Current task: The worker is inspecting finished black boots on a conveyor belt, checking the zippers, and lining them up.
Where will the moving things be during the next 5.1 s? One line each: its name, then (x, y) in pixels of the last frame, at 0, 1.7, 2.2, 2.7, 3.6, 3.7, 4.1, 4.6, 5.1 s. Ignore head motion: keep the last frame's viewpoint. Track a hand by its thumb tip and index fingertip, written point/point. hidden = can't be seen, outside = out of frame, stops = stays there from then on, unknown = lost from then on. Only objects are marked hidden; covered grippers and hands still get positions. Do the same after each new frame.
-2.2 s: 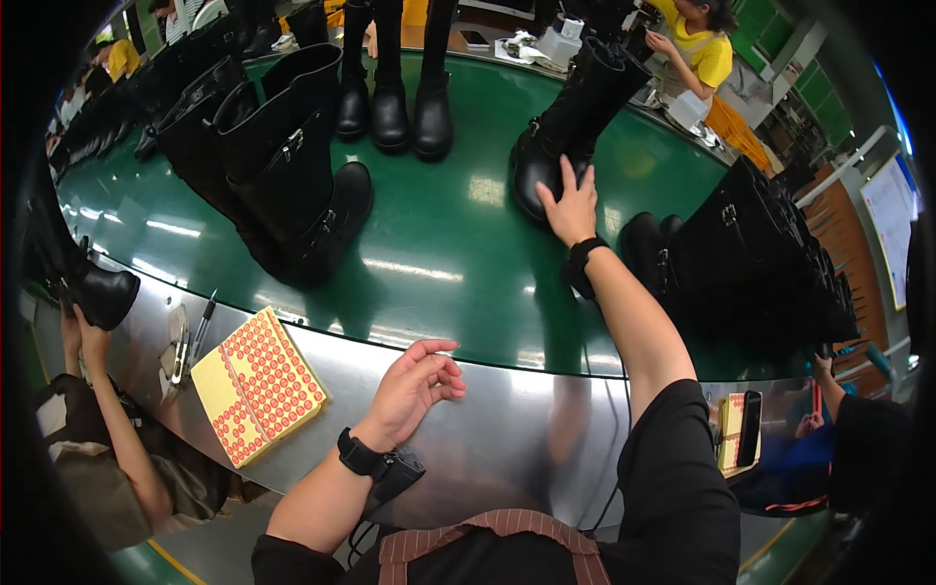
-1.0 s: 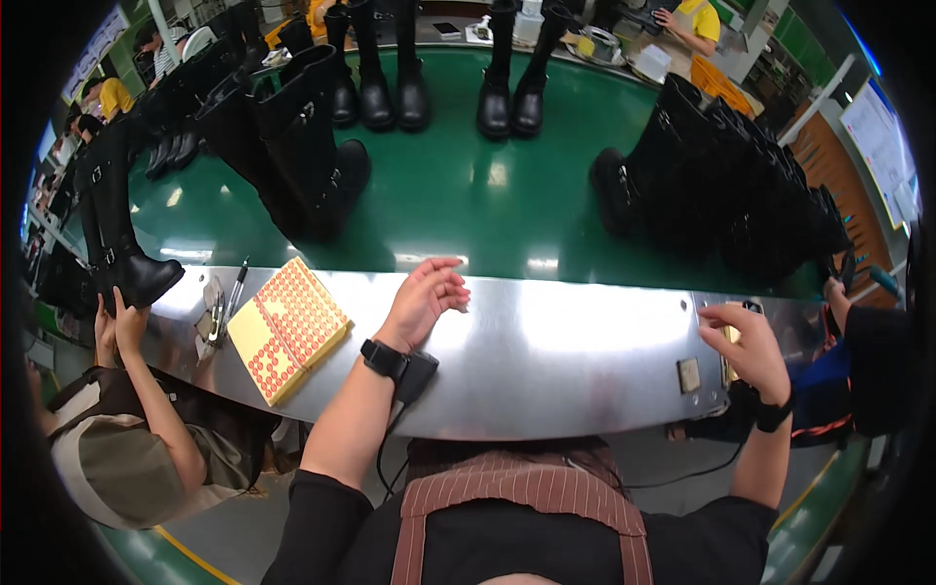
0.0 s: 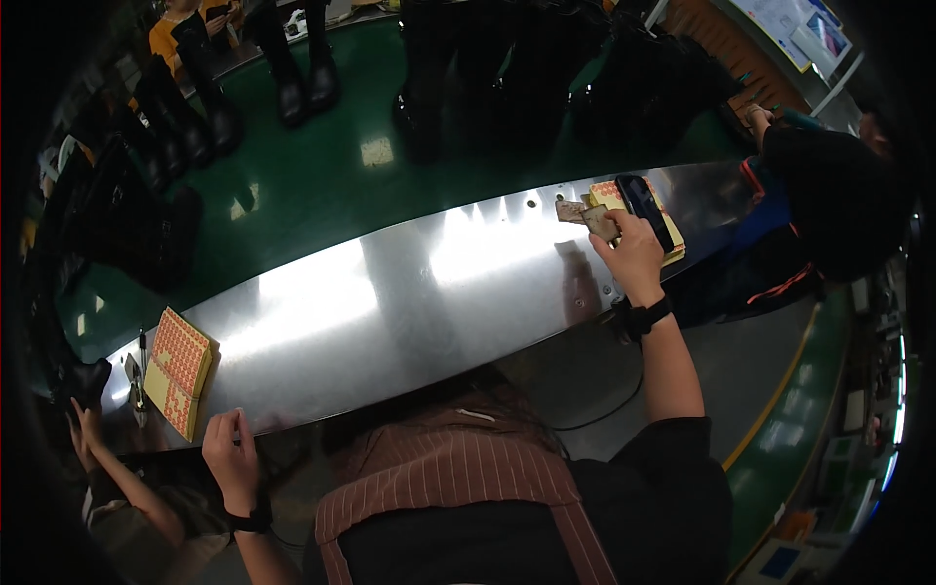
small tan rubber block: (601, 222) (582, 246) stops
black quilted tall boot: (423, 76) (423, 76) (423, 76) (423, 76) (385, 82) (368, 83) (280, 231) (248, 243) (236, 264)
black quilted tall boot: (468, 70) (468, 70) (468, 70) (468, 70) (419, 74) (406, 75) (316, 186) (385, 174) (491, 206)
left hand: (240, 420)/(237, 418) (286, 362)/(288, 362) (282, 354)/(283, 358) (282, 358)/(288, 359) (271, 374)/(274, 375) (269, 369)/(273, 369) (361, 351)/(255, 253) (296, 342)/(248, 286) (275, 351)/(212, 296)
right hand: (596, 239)/(610, 221) (642, 408)/(651, 404) unknown

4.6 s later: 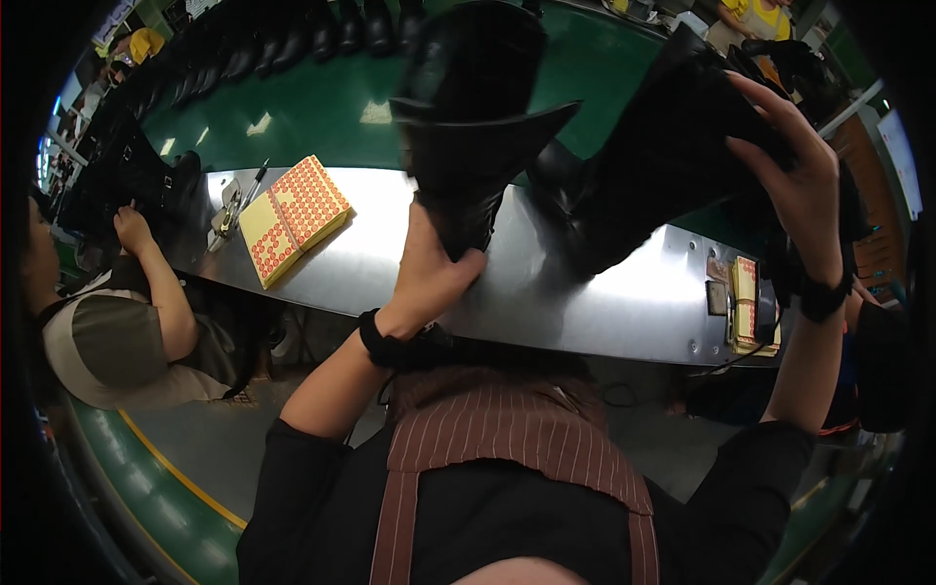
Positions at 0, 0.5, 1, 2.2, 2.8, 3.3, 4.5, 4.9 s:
black quilted tall boot: (468, 139) (453, 149) (470, 157) (430, 168) (428, 173) (461, 144) (483, 164) (417, 140)
black quilted tall boot: (651, 161) (702, 232) (723, 227) stops
left hand: (474, 250)/(453, 175) (459, 247)/(414, 163) (429, 340)/(489, 299) (464, 293)/(460, 257) (459, 295)/(455, 264) (460, 295)/(455, 230) (469, 284)/(460, 245) (439, 253)/(406, 217)
right hand: (737, 143)/(735, 75) (792, 272)/(806, 223) (594, 213)/(614, 145) (488, 283)/(492, 278) (484, 253)/(487, 290) (513, 198)/(506, 255) (587, 214)/(571, 295) (809, 305)/(854, 247)

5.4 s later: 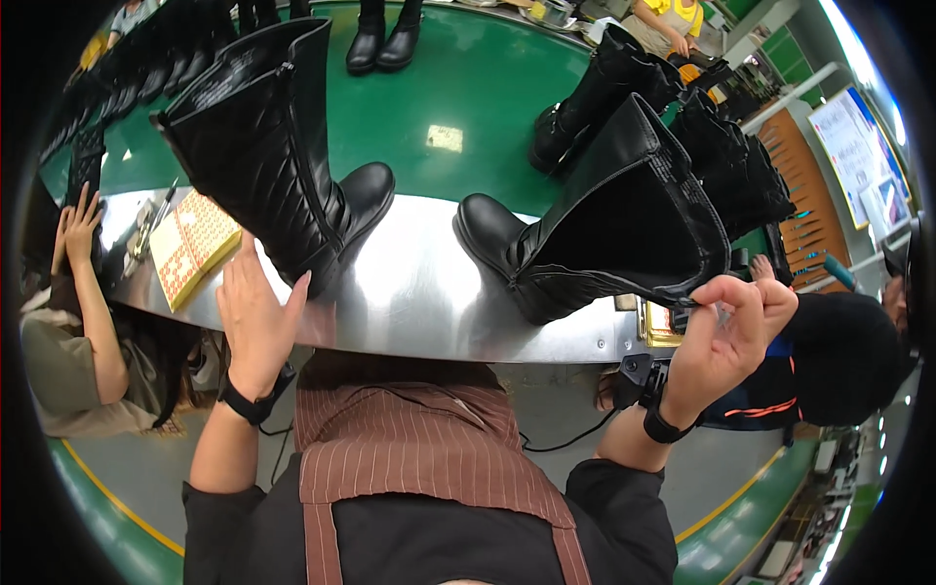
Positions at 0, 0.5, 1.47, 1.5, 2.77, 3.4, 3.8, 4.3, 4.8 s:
black quilted tall boot: (278, 168) (276, 174) (276, 174) (276, 174) (276, 174) (276, 174) (276, 174) (281, 168) (268, 199)
black quilted tall boot: (607, 227) (606, 220) (599, 220) (599, 224) (570, 221) (579, 223) (536, 227) (534, 250) (572, 264)
left hand: (296, 278)/(245, 224) (471, 309)/(465, 283) (551, 271)/(505, 297) (557, 266)/(505, 296) (524, 279)/(501, 251) (540, 284)/(538, 334) (256, 332)/(236, 330) (341, 254)/(338, 222) (379, 262)/(381, 226)
right hand: (699, 296)/(697, 287) (530, 316)/(545, 287) (524, 315)/(538, 291) (523, 315)/(538, 291) (488, 338)/(497, 307) (481, 335)/(497, 300) (467, 335)/(474, 302) (450, 308)/(455, 285) (468, 287)/(455, 254)

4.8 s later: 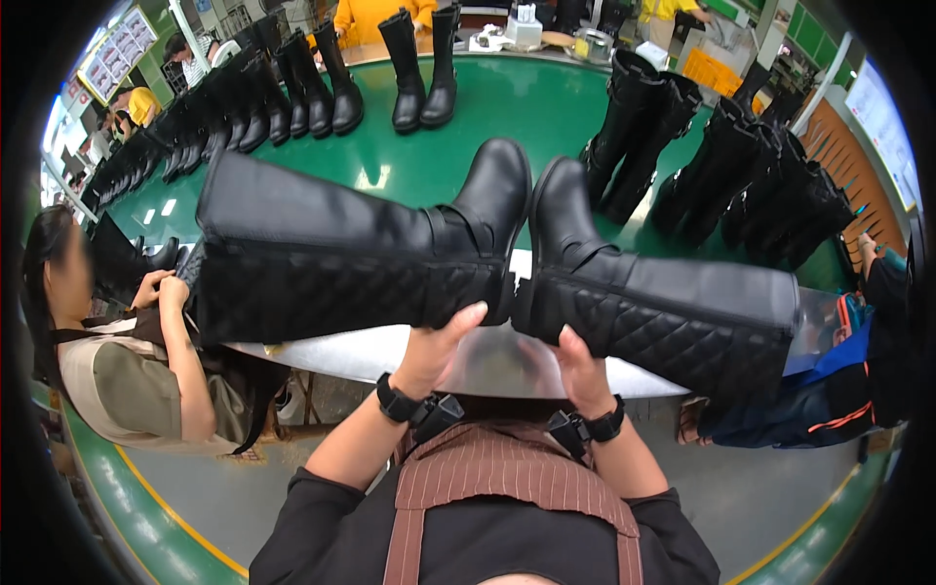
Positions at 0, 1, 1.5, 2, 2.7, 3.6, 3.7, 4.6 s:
black quilted tall boot: (373, 256) (489, 179) (474, 167) (473, 169) (486, 172) (581, 216) (569, 190) (465, 241)
black quilted tall boot: (651, 300) (558, 188) (548, 162) (549, 165) (548, 173) (611, 269) (598, 244) (570, 248)
left hand: (479, 310)/(479, 278) (445, 249)/(485, 248) (432, 246)/(466, 238) (435, 246)/(468, 238) (439, 244)/(489, 241) (471, 275)/(504, 285) (445, 263)/(453, 256) (497, 332)/(468, 293)
right hand: (559, 329)/(545, 299) (569, 256)/(525, 252) (587, 258)/(557, 244) (588, 257)/(559, 242) (577, 266)/(539, 252) (577, 316)/(574, 283) (565, 295)/(571, 272) (548, 358)/(566, 302)

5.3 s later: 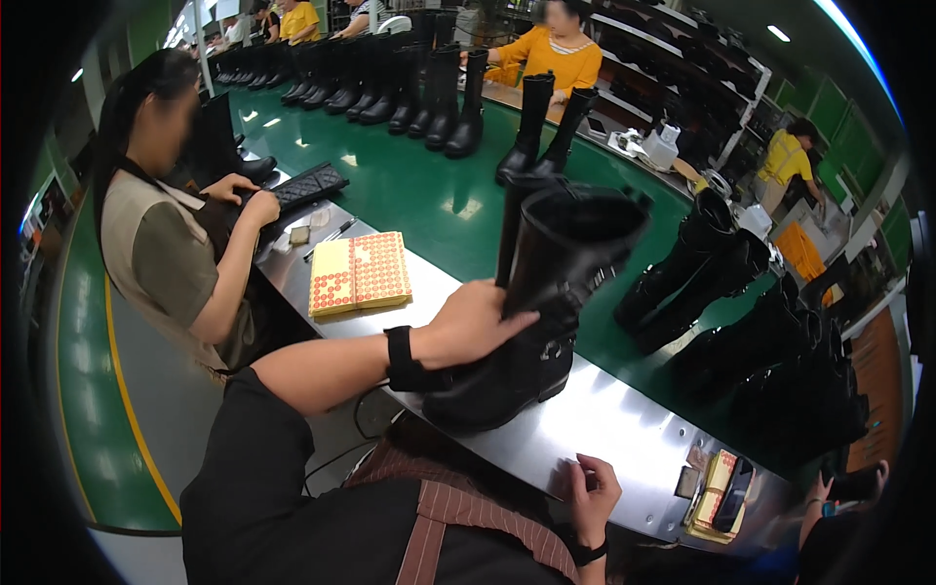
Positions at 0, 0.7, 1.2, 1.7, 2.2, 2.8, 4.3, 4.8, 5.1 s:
black quilted tall boot: (509, 278) (593, 154) (584, 158) stops
black quilted tall boot: (541, 314) (616, 168) stops
pair of black boots: (692, 273) (692, 273) (692, 273) (692, 273) (692, 273) (692, 273) (692, 273) (663, 257) (667, 310)
left hand: (536, 320)/(519, 311) (600, 209)/(582, 186) (573, 264)/(569, 239) (439, 418)/(460, 374) (424, 393)/(434, 358) (426, 380)/(435, 347) (646, 313)/(635, 252) (662, 257)/(654, 236) (676, 310)/(665, 289)
right hand: (575, 468)/(581, 459) (585, 476)/(591, 469) (580, 473)/(583, 473) (580, 462)/(584, 463) (583, 459)/(582, 471) (599, 451)/(594, 463) (565, 458)/(572, 470) (568, 459)/(573, 473) (576, 464)/(615, 445)

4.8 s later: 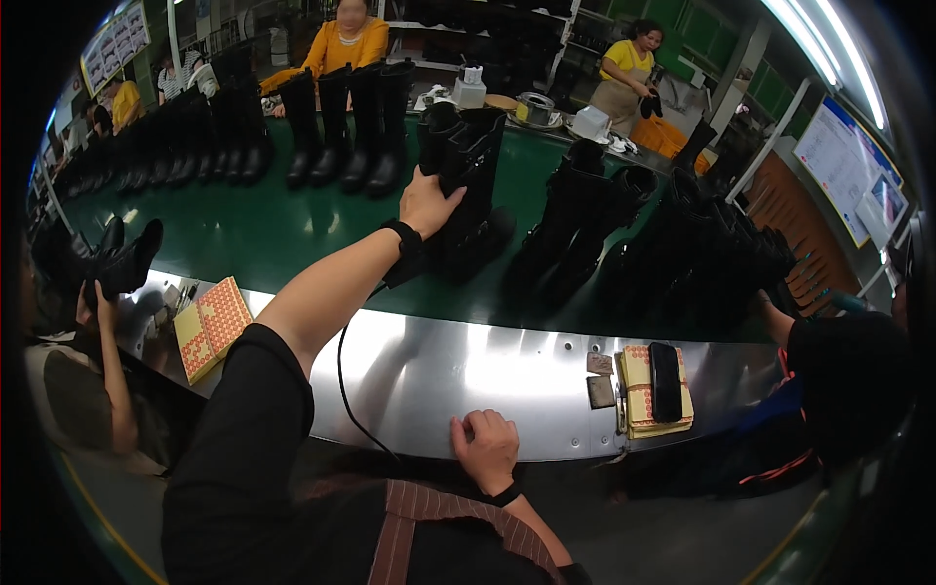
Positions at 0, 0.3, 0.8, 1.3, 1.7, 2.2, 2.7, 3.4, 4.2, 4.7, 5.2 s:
small tan rubber block: (601, 390) (601, 390) (601, 390) (601, 390) (601, 390) (619, 381) (612, 290) (664, 304) hidden hidden hidden
pair of black boots: (461, 190) (455, 239) (451, 318) (443, 325) (444, 319) (474, 286) (502, 297) (487, 293) (498, 296) (500, 306) (487, 304)
left hand: (464, 190)/(451, 175) (471, 234)/(454, 219) (457, 353)/(447, 328) (434, 379)/(415, 352) (453, 349)/(426, 325) (500, 340)/(465, 325) (511, 349)/(486, 335) (487, 342)/(468, 342) (479, 368)/(463, 363) (479, 374)/(470, 366) (488, 364)/(467, 356)
right hand: (457, 419)/(469, 431) (457, 422)/(490, 389) (484, 442)/(508, 406) unknown

